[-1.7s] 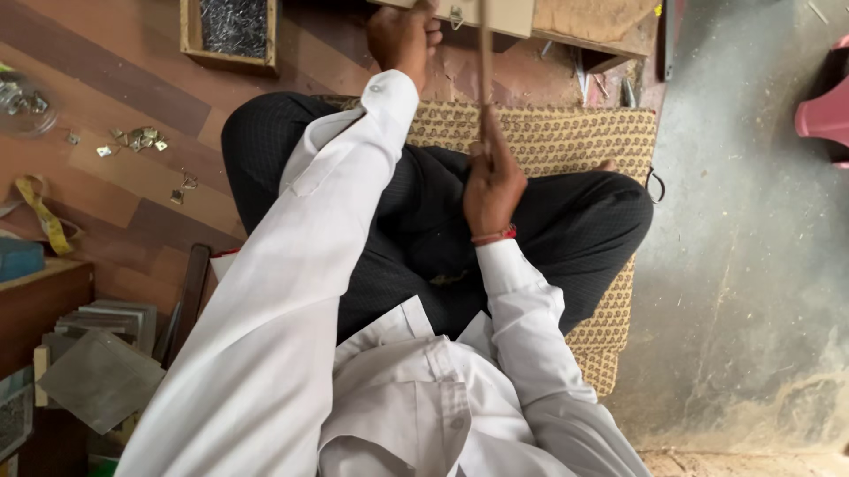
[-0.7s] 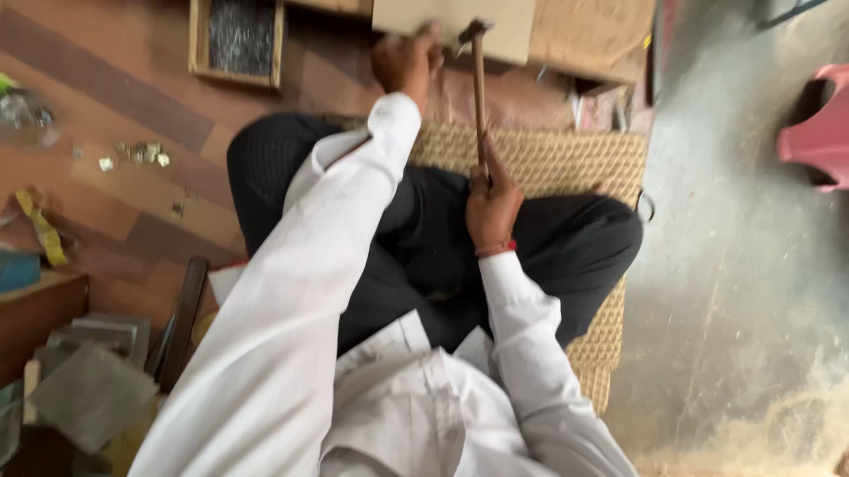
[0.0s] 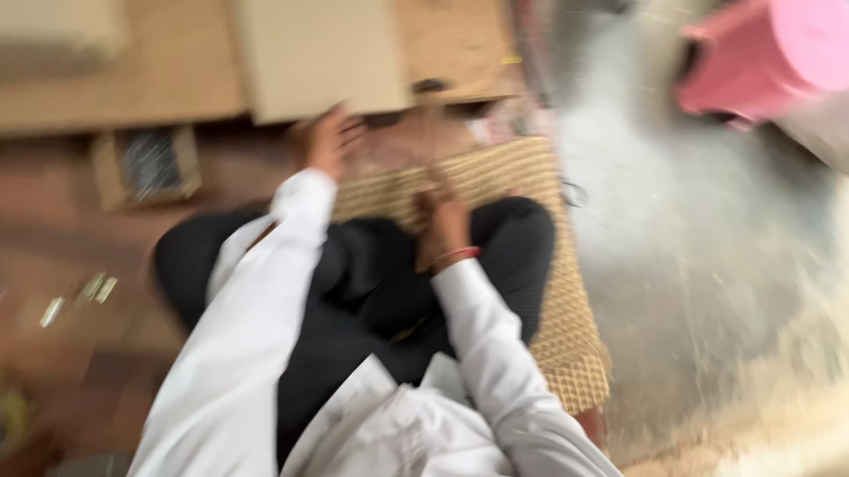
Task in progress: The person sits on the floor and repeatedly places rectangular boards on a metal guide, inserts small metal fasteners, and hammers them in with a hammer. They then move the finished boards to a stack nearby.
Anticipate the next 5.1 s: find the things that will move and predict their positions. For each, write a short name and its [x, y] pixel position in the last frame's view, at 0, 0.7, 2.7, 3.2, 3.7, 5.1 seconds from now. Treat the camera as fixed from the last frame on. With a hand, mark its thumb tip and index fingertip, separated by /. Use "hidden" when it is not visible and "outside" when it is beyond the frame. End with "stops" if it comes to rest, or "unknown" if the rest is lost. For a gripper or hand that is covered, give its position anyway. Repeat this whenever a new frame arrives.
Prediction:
wooden-handled hammer: [430, 152] [414, 163] [380, 120] [382, 110] [381, 125] [426, 155]
tan rectangular board: [322, 53] [357, 51] hidden [328, 57] [340, 62] outside
right hand: [426, 184]/[433, 166] [421, 187]/[430, 164] [394, 188]/[382, 148] [398, 178]/[377, 142] [393, 180]/[387, 144] [458, 146]/[458, 131]

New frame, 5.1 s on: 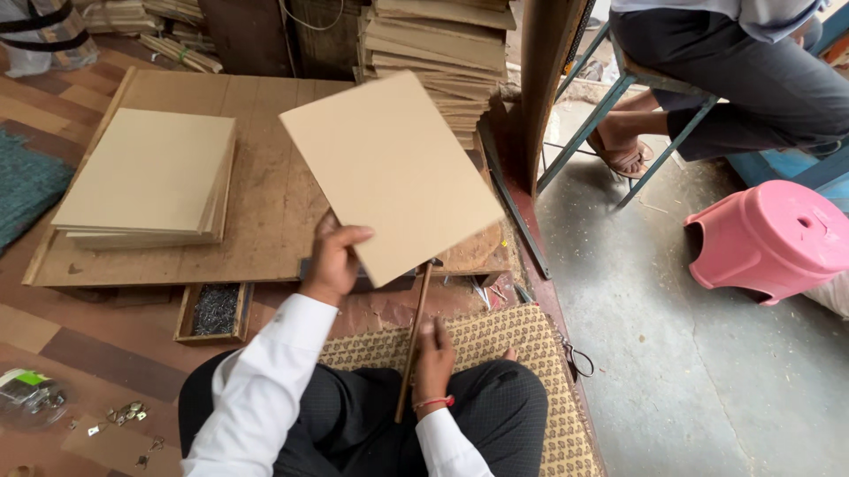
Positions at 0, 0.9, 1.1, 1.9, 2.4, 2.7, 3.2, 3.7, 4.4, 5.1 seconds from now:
wooden-handled hammer: [417, 331] [417, 331] [417, 331] [423, 256] [416, 251] [407, 250] [379, 268] stops
tan rectangular board: [149, 170] [149, 170] [149, 170] [170, 207] [159, 220] [127, 216] [312, 161] [414, 283] [404, 276] [395, 225]
left hand: [366, 231]/[367, 204] [278, 228]/[299, 231] [254, 227]/[262, 228] [164, 223]/[149, 232] [149, 229]/[145, 236] [130, 236]/[131, 238] [230, 240]/[226, 228] [316, 315]/[333, 315] [357, 322]/[369, 312] [348, 328]/[347, 323]
right hand: [431, 325]/[435, 311] outside outside [436, 293]/[436, 279] [439, 286]/[440, 275] [436, 282]/[440, 273] [457, 262]/[456, 255] [505, 302]/[462, 287] [449, 306]/[450, 288] [403, 333]/[400, 309]

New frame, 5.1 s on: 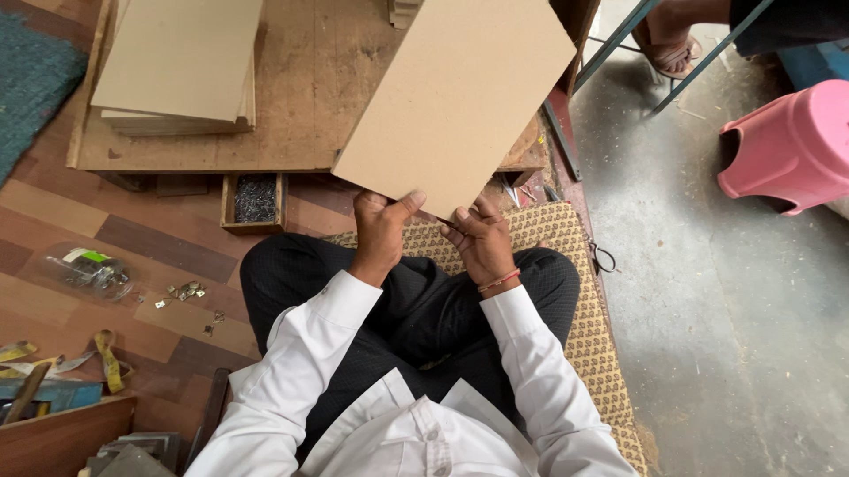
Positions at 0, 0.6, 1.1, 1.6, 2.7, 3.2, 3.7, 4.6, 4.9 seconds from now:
tan rectangular board: [458, 99] [382, 53] [385, 108] [390, 127] stops
small metal hanger clip: hidden hidden hidden hidden hidden hidden hidden [419, 239] [411, 209]
left hand: [421, 193]/[420, 188] [363, 87]/[365, 75] [392, 166]/[404, 154] [352, 156]/[346, 140] [243, 222]/[236, 201] [186, 277]/[184, 273] [230, 235]/[228, 234] [270, 200]/[268, 192] [270, 197]/[272, 196]
right hand: [463, 207]/[458, 187] [485, 204]/[481, 194] [442, 177]/[451, 152] [443, 155]/[443, 146] [400, 236]/[399, 222] [398, 240]/[398, 225] [378, 237]/[380, 220] [423, 238]/[421, 237] [429, 228]/[426, 233]

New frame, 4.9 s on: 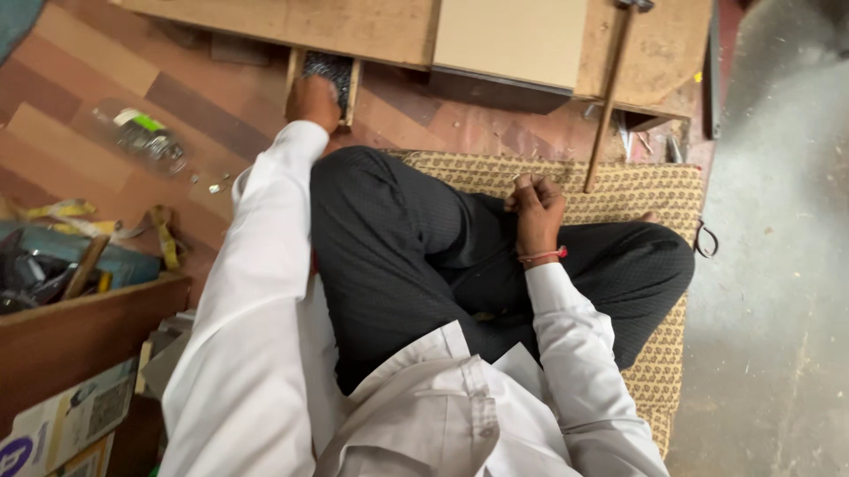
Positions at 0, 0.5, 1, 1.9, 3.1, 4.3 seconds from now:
small metal hanger clip: [506, 146] [506, 75] [505, 66] stops
left hand: [334, 91]/[336, 90] [325, 82]/[328, 81] [392, 33]/[396, 27] [500, 51]/[503, 53] stops
right hand: [522, 175]/[516, 180] [515, 76]/[512, 76] [511, 66]/[514, 71] [512, 63]/[516, 66] [515, 67]/[507, 65] [518, 77]/[507, 73]

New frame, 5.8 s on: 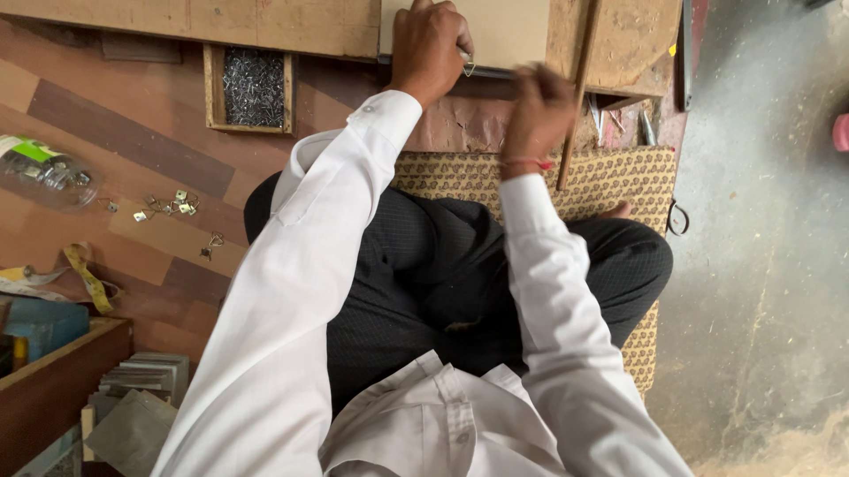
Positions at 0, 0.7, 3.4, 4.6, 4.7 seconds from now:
wooden-handled hammer: [581, 82] [507, 134] [563, 144] [552, 156] [552, 156]
left hand: [464, 45]/[463, 53] [456, 45]/[460, 51] [321, 17]/[315, 19] [255, 72]/[260, 73] [278, 60]/[281, 65]
right hand: [525, 74]/[538, 62] [494, 195]/[495, 181] [556, 174]/[548, 154] [550, 166]/[534, 155] [550, 166]/[534, 156]

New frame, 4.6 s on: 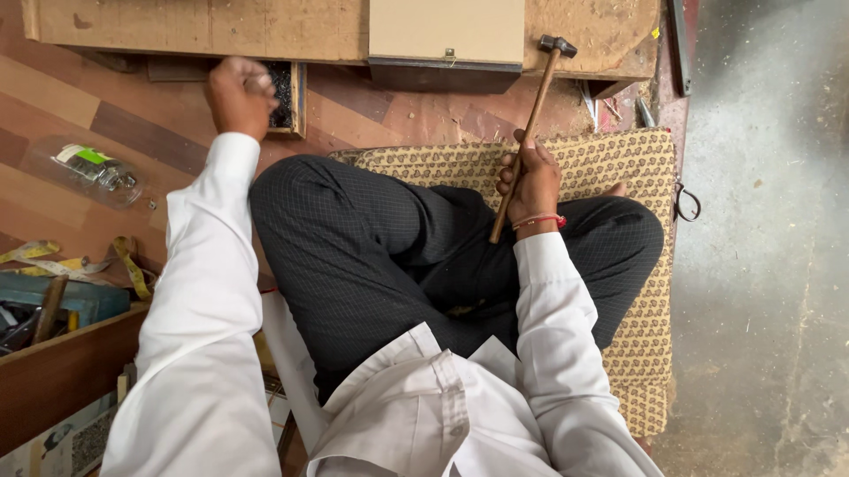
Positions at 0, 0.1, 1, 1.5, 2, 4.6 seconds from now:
wooden-handled hammer: [529, 129] [530, 129] [530, 128] [529, 127] [529, 122] [500, 77]
left hand: [261, 73]/[265, 74] [279, 60]/[281, 65] [287, 45]/[290, 41] [445, 41]/[444, 41] [438, 41]/[442, 44] unknown
right hand: [530, 141]/[516, 133] [531, 141]/[516, 134] [533, 140]/[517, 133] [529, 138]/[514, 131] [525, 137]/[512, 130] [497, 158]/[506, 125]

